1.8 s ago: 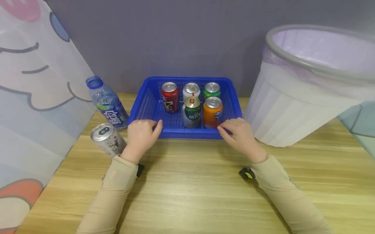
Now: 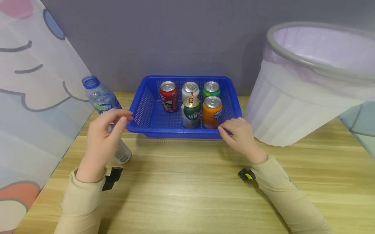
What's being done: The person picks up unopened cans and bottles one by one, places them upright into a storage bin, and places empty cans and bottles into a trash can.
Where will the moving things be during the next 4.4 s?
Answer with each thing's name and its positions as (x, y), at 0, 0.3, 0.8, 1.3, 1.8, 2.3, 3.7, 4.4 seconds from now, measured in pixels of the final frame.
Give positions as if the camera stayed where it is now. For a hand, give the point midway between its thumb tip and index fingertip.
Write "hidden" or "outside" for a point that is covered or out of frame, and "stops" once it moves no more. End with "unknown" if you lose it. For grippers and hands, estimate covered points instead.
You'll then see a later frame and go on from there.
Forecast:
tall silver can: (119, 150) (119, 150) (119, 150) (119, 150) (119, 150) (111, 144) (121, 138) (138, 139)
left hand: (124, 115) (95, 110) (99, 116) (102, 131) (103, 139) (107, 139) (115, 125) (131, 128)

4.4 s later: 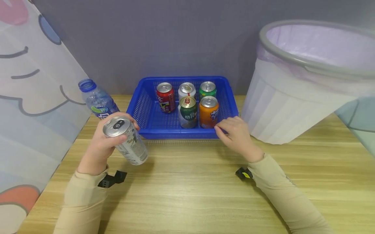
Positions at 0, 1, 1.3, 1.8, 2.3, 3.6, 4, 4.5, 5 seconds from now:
tall silver can: (127, 141) (158, 142) (161, 141) (155, 133) (143, 119) (154, 109) (155, 110) stops
left hand: (127, 129) (162, 133) (166, 132) (155, 118) (141, 98) (146, 92) (151, 94) (154, 97) (158, 100)

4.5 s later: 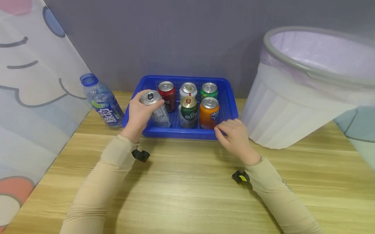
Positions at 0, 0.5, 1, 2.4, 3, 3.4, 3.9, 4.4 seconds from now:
left hand: (155, 96) (159, 98) (160, 98) (154, 97) (154, 97) (153, 96) (156, 101) (178, 119)

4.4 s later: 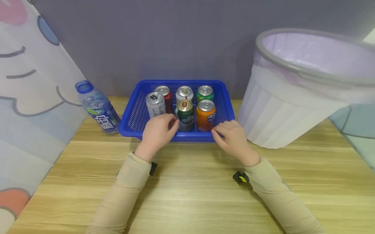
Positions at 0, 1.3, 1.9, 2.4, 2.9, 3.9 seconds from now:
left hand: (175, 122) (173, 126) (173, 127) (143, 110) (100, 99) (82, 96)

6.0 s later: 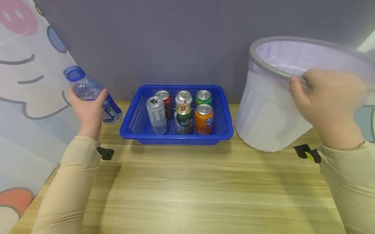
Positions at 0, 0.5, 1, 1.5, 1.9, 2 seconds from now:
blue plastic bottle: (94, 96) (87, 88) (91, 78) (116, 67) (148, 70) (155, 71)
left hand: (82, 83) (76, 75) (81, 63) (111, 53) (144, 55) (146, 55)

